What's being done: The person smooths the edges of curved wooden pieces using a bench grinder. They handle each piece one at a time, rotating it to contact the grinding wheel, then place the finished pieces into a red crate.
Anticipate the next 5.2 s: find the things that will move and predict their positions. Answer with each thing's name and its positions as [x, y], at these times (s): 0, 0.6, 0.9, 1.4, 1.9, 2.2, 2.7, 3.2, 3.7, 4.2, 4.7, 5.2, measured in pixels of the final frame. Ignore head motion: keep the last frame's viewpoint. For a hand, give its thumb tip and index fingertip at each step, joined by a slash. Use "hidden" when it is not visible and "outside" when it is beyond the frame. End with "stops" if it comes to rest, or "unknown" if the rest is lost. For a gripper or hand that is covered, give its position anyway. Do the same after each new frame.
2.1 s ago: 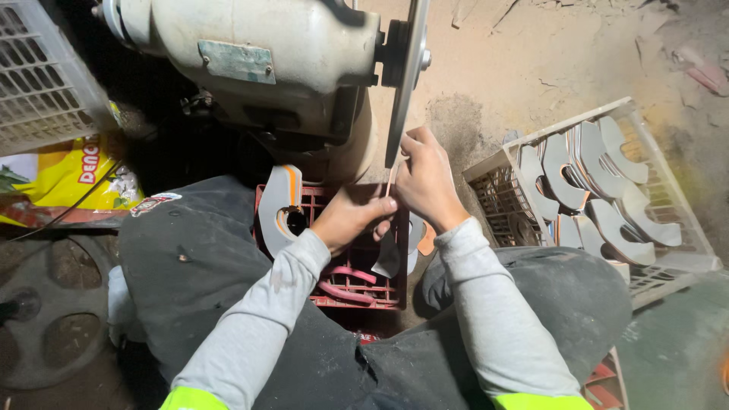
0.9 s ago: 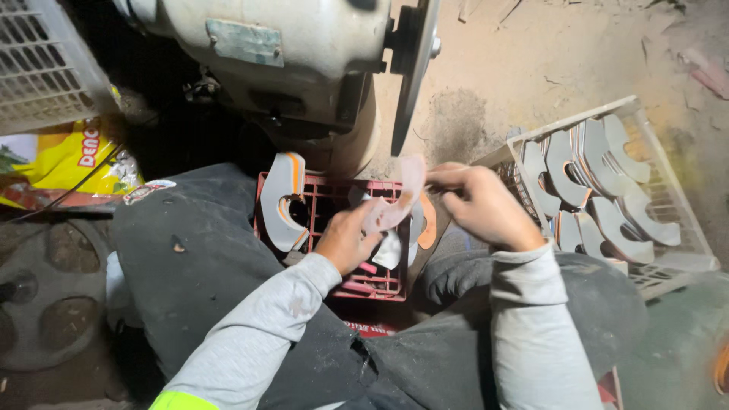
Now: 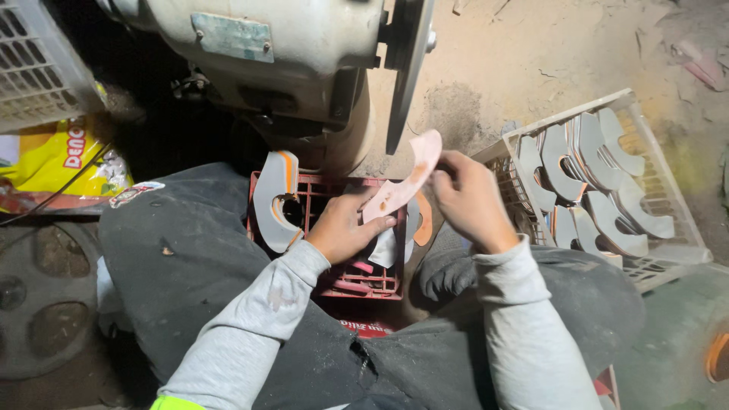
orange and pink curved piece: [410, 186] [391, 181] [394, 203] [425, 193] [406, 160] [399, 164] [404, 188] [396, 156] [405, 187] [398, 164] [407, 183] [390, 187]
left hand: [391, 222]/[385, 192] [392, 218]/[394, 215] [371, 237]/[359, 207] [379, 195]/[366, 221] [404, 198]/[411, 183] [408, 188]/[414, 176] [386, 229]/[385, 196] [401, 176]/[408, 167] [389, 233]/[389, 201] [402, 194]/[404, 186] [383, 236]/[381, 207] [385, 239]/[399, 215]
right hand: [442, 169]/[438, 153] [412, 170]/[400, 143] [443, 189]/[437, 170] [436, 211]/[433, 191] [424, 142]/[413, 124] [427, 140]/[409, 116] [443, 181]/[423, 172] [423, 134]/[406, 110] [434, 186]/[412, 173] [418, 144]/[402, 121] [436, 183]/[417, 167] [407, 185]/[395, 155]

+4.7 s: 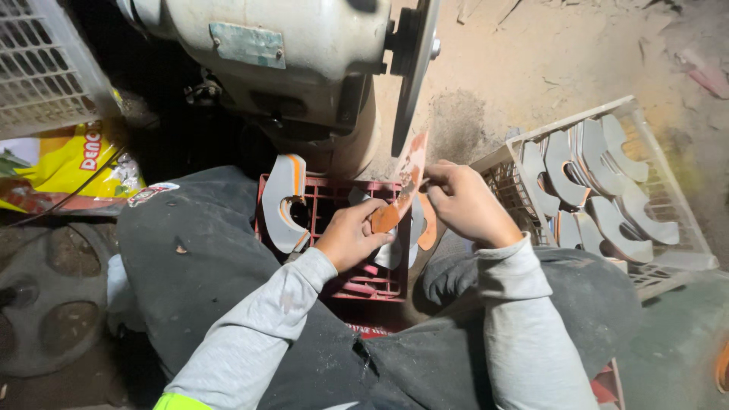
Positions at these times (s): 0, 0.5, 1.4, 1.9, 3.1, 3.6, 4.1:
orange and pink curved piece: [407, 189] [390, 193] [394, 169] [407, 202] [392, 184] [394, 179] [393, 172]
left hand: [384, 242]/[382, 213] [386, 245]/[399, 221] [398, 190]/[403, 181] [432, 262]/[419, 228] [390, 230]/[385, 201] [394, 202]/[401, 190] [398, 190]/[399, 193]
right hand: [436, 190]/[417, 174] [407, 192]/[394, 162] [414, 151]/[396, 115] [442, 208]/[435, 185] [435, 183]/[411, 172] [423, 155]/[404, 140] [425, 145]/[405, 128]

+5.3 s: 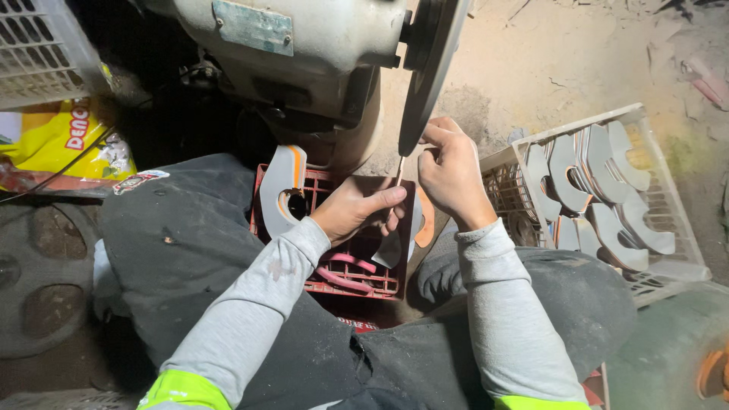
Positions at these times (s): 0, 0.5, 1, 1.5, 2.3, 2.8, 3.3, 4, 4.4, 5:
orange and pink curved piece: [401, 171] [392, 181] [401, 171] [385, 205] [396, 209] [388, 226] stops
grey curved piece: [271, 192] [271, 192] [271, 192] [271, 192] [271, 192] [279, 184] [274, 179] [396, 204] [417, 169] [401, 139]
left hand: [398, 194]/[403, 195] [380, 225]/[366, 201] [404, 189]/[407, 189] [370, 228]/[371, 197] [355, 191]/[343, 155] [294, 172]/[274, 140] [288, 175]/[263, 127] [372, 197]/[384, 225] [395, 214]/[406, 202] [404, 168]/[407, 158]
right hand: [432, 151]/[411, 129] [452, 181]/[428, 178] [437, 149]/[416, 130] [421, 189]/[405, 189] [417, 213]/[415, 211] [416, 199]/[429, 191] [406, 205]/[418, 198] [430, 194]/[427, 182] [443, 145]/[434, 122] [424, 113]/[409, 86]

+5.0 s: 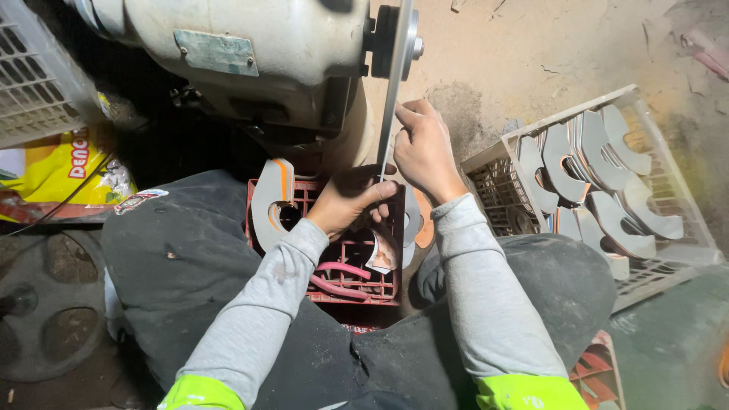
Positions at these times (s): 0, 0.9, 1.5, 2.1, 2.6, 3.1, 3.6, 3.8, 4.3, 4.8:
grey curved piece: [384, 162] [390, 168] [390, 170] [380, 200] [381, 190] [384, 171] [380, 191] [391, 186] [388, 166] [399, 212]
left hand: [391, 189]/[395, 176] [388, 217]/[390, 201] [391, 221]/[391, 208] [381, 248]/[384, 226] [384, 234]/[387, 206] [393, 190]/[387, 191] [386, 242]/[384, 212] [383, 233]/[369, 197] [392, 188]/[390, 187] [426, 281]/[400, 259]
right hand: [408, 131]/[391, 104] [411, 154]/[399, 138] [412, 159]/[399, 140] [403, 191]/[388, 176] [401, 174]/[393, 158] [397, 140]/[387, 127] [406, 181]/[390, 169] [421, 180]/[401, 162] [410, 147]/[387, 119] [416, 230]/[407, 188]

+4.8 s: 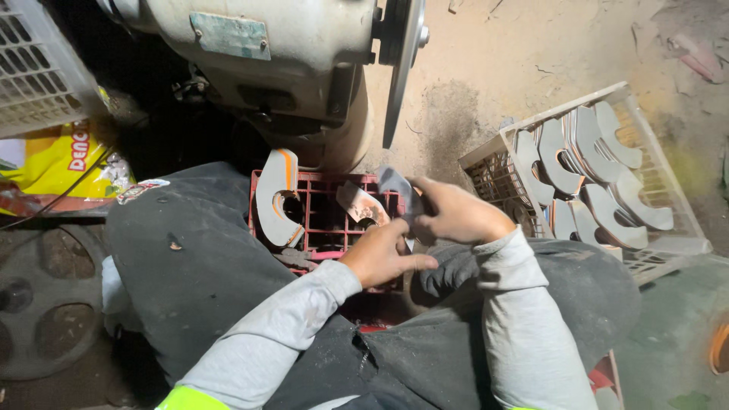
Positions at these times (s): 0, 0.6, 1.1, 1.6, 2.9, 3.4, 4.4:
grey curved piece: [402, 199] [399, 160] [386, 163] stops
left hand: [428, 268]/[402, 247] [415, 212]/[403, 182] [400, 184]/[398, 159] [396, 231]/[386, 180] [406, 184]/[400, 174] [406, 224]/[399, 178] [409, 204]/[405, 166]
right hand: [419, 217]/[410, 175] [425, 132]/[410, 129] [419, 133]/[397, 111] [429, 158]/[408, 153] [419, 121]/[401, 105] [427, 152]/[404, 136] [426, 137]/[406, 121]

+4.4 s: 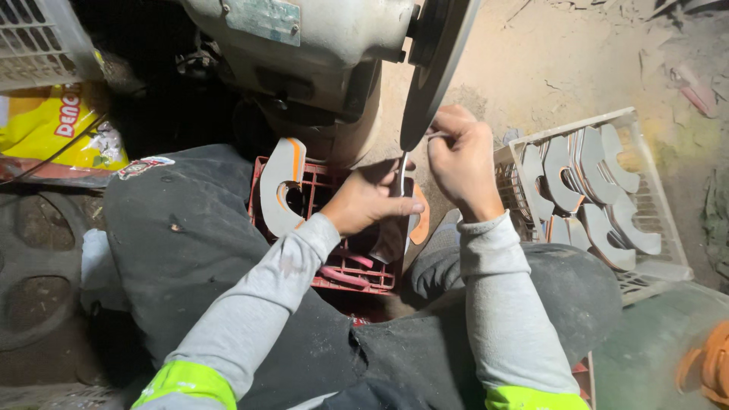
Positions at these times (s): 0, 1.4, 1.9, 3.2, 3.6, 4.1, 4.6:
grey curved piece: [403, 166] [405, 157] [398, 158] [397, 166] [402, 168] [401, 191] [368, 209]
left hand: [419, 206]/[416, 167] [409, 182]/[413, 181] [399, 181]/[398, 179] [397, 195]/[406, 178] [386, 214]/[387, 188] [366, 222]/[364, 191] [356, 228]/[358, 216]
right hand: [443, 141]/[425, 123] [432, 139]/[417, 111] [420, 147]/[404, 108] [426, 152]/[410, 111] [442, 171]/[422, 139] [463, 167]/[447, 144] [402, 214]/[394, 198]

